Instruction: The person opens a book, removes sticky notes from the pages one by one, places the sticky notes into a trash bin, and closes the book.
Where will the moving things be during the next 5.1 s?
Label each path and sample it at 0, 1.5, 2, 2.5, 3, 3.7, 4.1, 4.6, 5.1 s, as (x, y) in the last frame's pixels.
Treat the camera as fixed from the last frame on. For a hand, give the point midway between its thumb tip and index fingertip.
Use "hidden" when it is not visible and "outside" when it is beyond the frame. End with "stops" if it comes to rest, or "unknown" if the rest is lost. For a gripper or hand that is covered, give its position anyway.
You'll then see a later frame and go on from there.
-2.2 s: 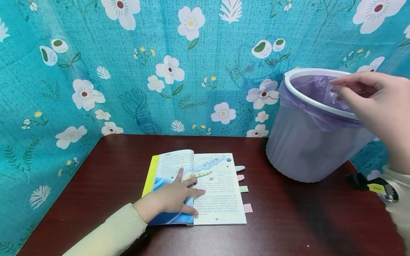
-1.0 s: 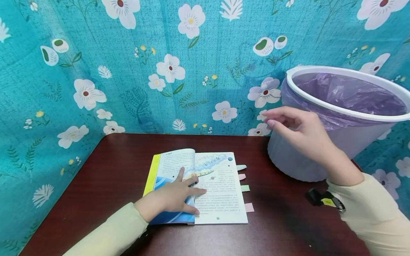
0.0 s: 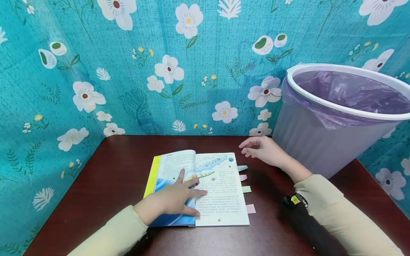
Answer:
pale blue-green sticky tab: (242, 168) hidden (241, 167) (240, 165) (234, 158) (217, 151) (208, 152) stops
left hand: (207, 205) (206, 204) (200, 196) (197, 190) (193, 183) (204, 168) stops

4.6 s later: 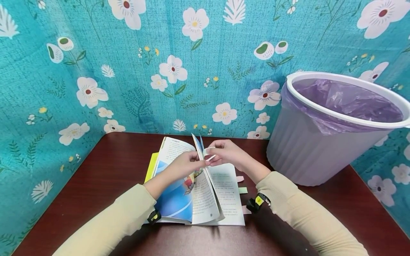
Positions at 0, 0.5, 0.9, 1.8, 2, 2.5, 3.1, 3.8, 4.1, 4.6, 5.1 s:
pale blue-green sticky tab: (208, 151) (210, 152) (222, 154) (233, 165) (233, 167) stops
left hand: (210, 164) (207, 164) (195, 162) (181, 165) (181, 166) (178, 170) (175, 171) (175, 172) (182, 173) (190, 190) (200, 207)
right hand: (210, 153) (212, 154) (223, 158) (237, 167) (239, 169) (240, 171) (237, 171) (232, 182) (230, 188) (231, 195) (228, 204)

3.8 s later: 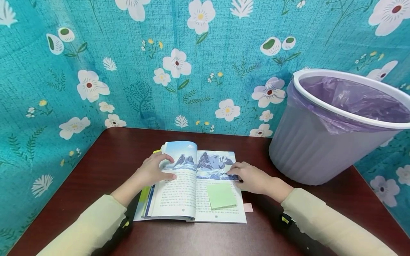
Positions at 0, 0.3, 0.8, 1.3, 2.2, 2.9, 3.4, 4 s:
left hand: (177, 169) (184, 170) (192, 188) (202, 205) (197, 210) (198, 215) stops
right hand: (234, 180) (233, 186) (234, 193) (231, 202) (229, 201) (232, 204) (234, 201) (238, 197)

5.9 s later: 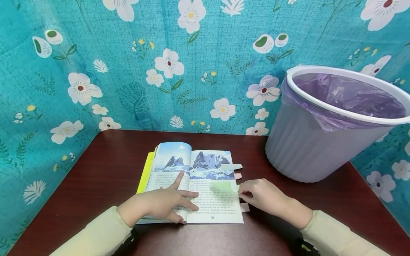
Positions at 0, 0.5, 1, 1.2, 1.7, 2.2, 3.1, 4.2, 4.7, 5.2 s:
green square sticky note: (224, 188) (224, 184) (225, 180) (224, 174) (228, 167) (233, 151) (246, 133) (280, 102) (298, 87) (325, 75)
right hand: (244, 197) (243, 189) (241, 183) (240, 179) (243, 171) (251, 155) (266, 139) (303, 110) (324, 95) (347, 83)

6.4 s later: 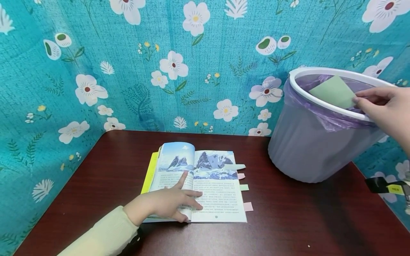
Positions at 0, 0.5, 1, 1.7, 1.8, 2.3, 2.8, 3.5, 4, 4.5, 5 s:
right hand: (362, 95) (360, 97) (357, 91) (342, 92) (336, 96) (281, 124) (258, 136) (245, 162) (242, 166) stops

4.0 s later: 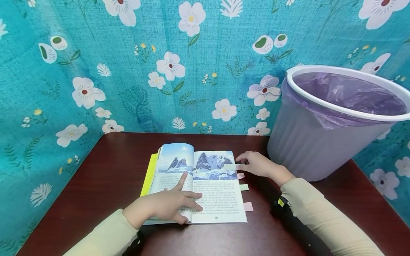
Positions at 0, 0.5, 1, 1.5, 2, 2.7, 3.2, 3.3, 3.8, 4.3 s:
pale blue-green sticky tab: (234, 167) (234, 167) (233, 166) (234, 168) (237, 169) (244, 165) (246, 159) (249, 162) (252, 149) (259, 138)
right hand: (241, 166) (242, 167) (243, 168) (243, 171) (249, 170) (253, 164) (259, 158) (260, 156) (266, 146) (277, 138)

